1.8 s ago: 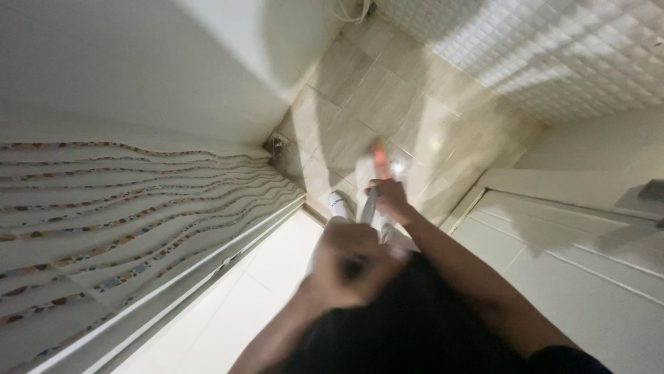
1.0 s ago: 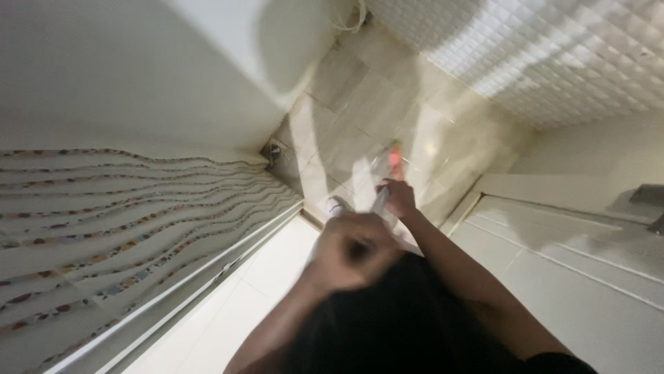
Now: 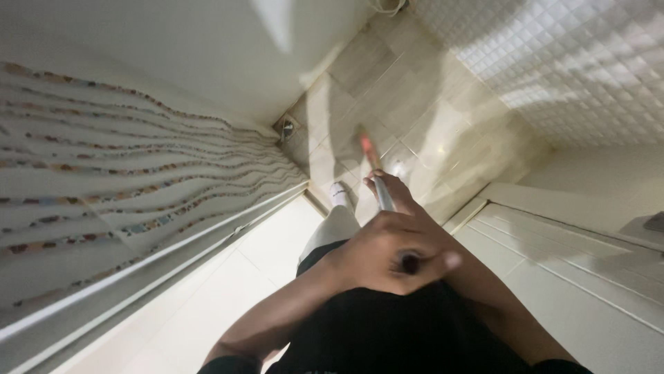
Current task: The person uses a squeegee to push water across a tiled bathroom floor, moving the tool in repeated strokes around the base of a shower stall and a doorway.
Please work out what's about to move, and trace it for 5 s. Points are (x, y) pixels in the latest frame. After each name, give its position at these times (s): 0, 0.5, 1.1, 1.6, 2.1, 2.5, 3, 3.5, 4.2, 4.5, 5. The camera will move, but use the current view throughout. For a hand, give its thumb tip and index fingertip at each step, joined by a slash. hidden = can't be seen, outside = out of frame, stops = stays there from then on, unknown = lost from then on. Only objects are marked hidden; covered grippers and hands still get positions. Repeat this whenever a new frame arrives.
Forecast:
long-handled squeegee with pink and yellow head: (380, 187) (389, 202) (376, 196) (372, 196) (349, 196) (353, 208) (318, 202) (365, 229) (344, 220) (363, 226) (315, 213)
left hand: (451, 265)/(431, 273) (368, 237)/(358, 255) (421, 295)/(384, 292) (422, 290)/(378, 289) (324, 271)/(313, 277) (287, 206)/(283, 237) (228, 255)/(248, 274) (305, 227)/(311, 262) (315, 289)/(306, 293) (318, 236)/(314, 260) (356, 318)/(326, 319)
right hand: (367, 185)/(379, 180) (387, 192)/(395, 189) (361, 194)/(367, 191) (365, 187)/(367, 188) (352, 191)/(357, 192) (376, 209)/(377, 198) (337, 199)/(333, 190) (375, 228)/(378, 224) (354, 218)/(352, 206) (377, 222)/(374, 217) (321, 207)/(316, 200)

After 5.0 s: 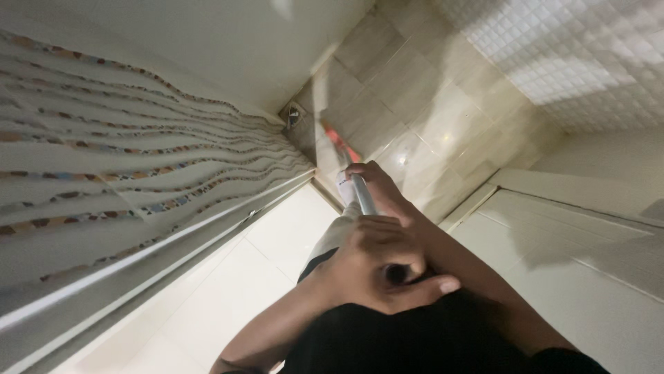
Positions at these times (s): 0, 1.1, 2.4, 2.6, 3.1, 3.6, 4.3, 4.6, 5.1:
long-handled squeegee with pink and yellow head: (358, 183) (345, 177) (416, 251) (429, 255) (396, 246) (424, 272) (412, 254) (417, 273) (444, 278)
left hand: (439, 279)/(401, 284) (385, 248)/(348, 266) (432, 299)/(401, 314) (442, 290)/(420, 305) (481, 371)/(459, 367) (469, 373)/(430, 370) outside/(472, 372) outside (465, 309)/(438, 318)
right hand: (352, 182)/(346, 175) (343, 178)/(340, 171) (399, 237)/(408, 224) (408, 246)/(414, 243) (378, 216)/(374, 213) (409, 259)/(408, 239) (384, 235)/(385, 225) (384, 251)/(388, 238) (422, 269)/(432, 249)

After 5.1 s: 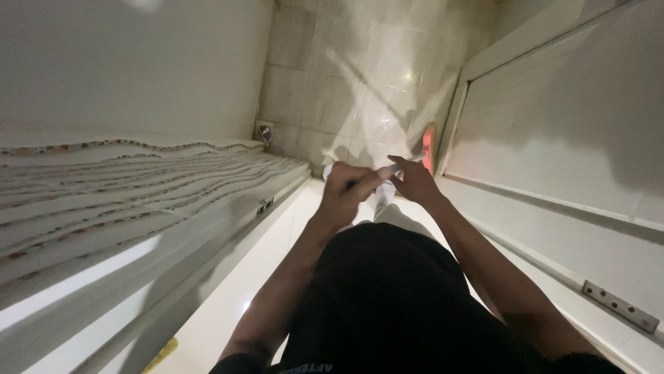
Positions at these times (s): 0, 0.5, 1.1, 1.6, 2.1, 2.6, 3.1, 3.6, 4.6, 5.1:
long-handled squeegee with pink and yellow head: (392, 169) (337, 176) (383, 166) (346, 162) (339, 171) (372, 167) (322, 164) (329, 175) (339, 170) (373, 160)
left hand: (385, 174)/(374, 197) (434, 214)/(398, 234) (381, 177)/(371, 198) (390, 186)/(378, 203) (374, 212)/(341, 232) (366, 173)/(365, 191) (390, 193)/(380, 215) (315, 229)/(299, 261) (389, 227)/(349, 249) (359, 176)/(350, 166)
right hand: (389, 178)/(389, 157) (326, 179)/(322, 176) (381, 173)/(383, 154) (337, 173)/(334, 158) (341, 176)/(331, 158) (378, 172)/(373, 166) (324, 175)/(316, 156) (339, 178)/(330, 164) (327, 174)/(334, 163) (375, 170)/(372, 154)

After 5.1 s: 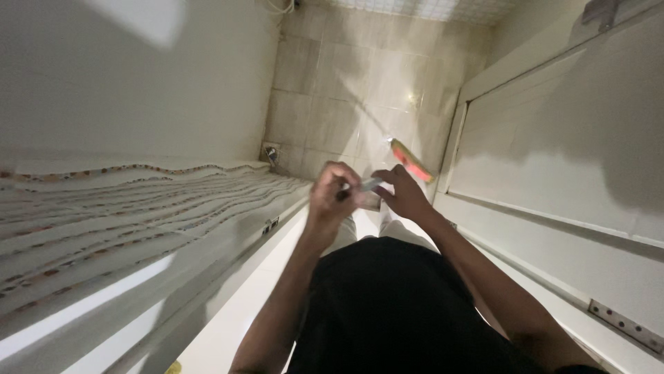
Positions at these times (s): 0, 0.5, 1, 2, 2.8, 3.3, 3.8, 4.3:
long-handled squeegee with pink and yellow head: (373, 184) (385, 195) (353, 190) (336, 200) (384, 192) (381, 171) (414, 146) (395, 115)
left hand: (361, 199)/(352, 191) (413, 223)/(393, 235) (402, 216)/(383, 233) (378, 225)/(347, 247) (409, 216)/(399, 223) (410, 219)/(391, 219) (419, 168)/(418, 177) (455, 116)/(440, 136)
right hand: (376, 194)/(372, 178) (374, 215)/(373, 192) (346, 198)/(352, 194) (330, 202)/(327, 199) (383, 195)/(380, 182) (368, 176)/(367, 171) (408, 143)/(409, 142) (375, 134)/(378, 132)

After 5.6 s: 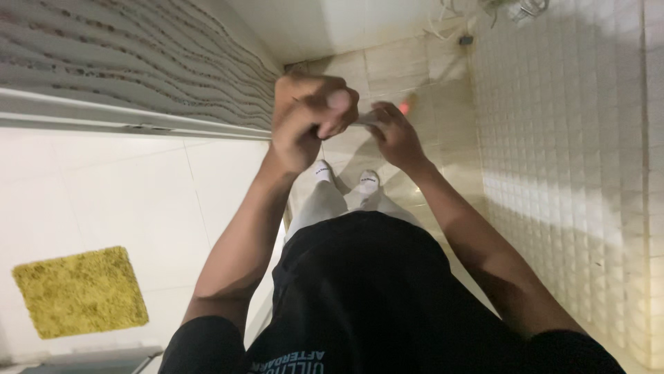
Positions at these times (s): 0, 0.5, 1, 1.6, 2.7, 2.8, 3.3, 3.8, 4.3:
long-handled squeegee with pink and yellow head: (368, 118) (365, 113) (321, 120) (285, 122) (304, 149) (314, 148) (264, 182) (286, 201) (281, 208)
left hand: (336, 99)/(319, 133) (316, 83)/(318, 119) (257, 103)/(259, 141) (285, 99)/(281, 143) (244, 156)/(259, 189) (253, 157)/(267, 189) (242, 170)/(258, 184) (311, 185)/(311, 189) (299, 200)/(297, 204)
right hand: (369, 128)/(372, 112) (375, 119)/(373, 108) (334, 125)/(331, 115) (289, 110)/(290, 120) (329, 143)/(324, 139) (339, 141)/(334, 138) (259, 178)/(252, 184) (245, 213)/(274, 214) (272, 188)/(292, 204)

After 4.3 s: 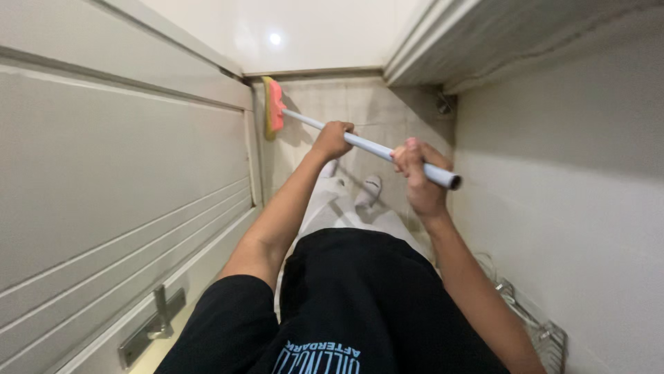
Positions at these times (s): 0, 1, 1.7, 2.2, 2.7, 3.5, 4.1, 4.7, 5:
long-handled squeegee with pink and yellow head: (355, 140) (341, 143) (335, 155) (433, 149) (404, 162) (362, 181) (388, 158) (339, 148) (373, 153)
left hand: (354, 139)/(349, 140) (342, 149)/(339, 140) (339, 155)/(332, 157) (427, 150)/(422, 150) (394, 164)/(390, 162) (351, 185)/(349, 185) (386, 163)/(388, 157) (337, 157)/(340, 148) (376, 157)/(374, 157)
right hand: (411, 141)/(404, 169) (378, 126)/(382, 154) (389, 145)/(392, 178) (569, 142)/(549, 185) (468, 157)/(464, 186) (424, 162)/(429, 192) (481, 151)/(475, 187) (399, 144)/(387, 165) (441, 152)/(430, 185)

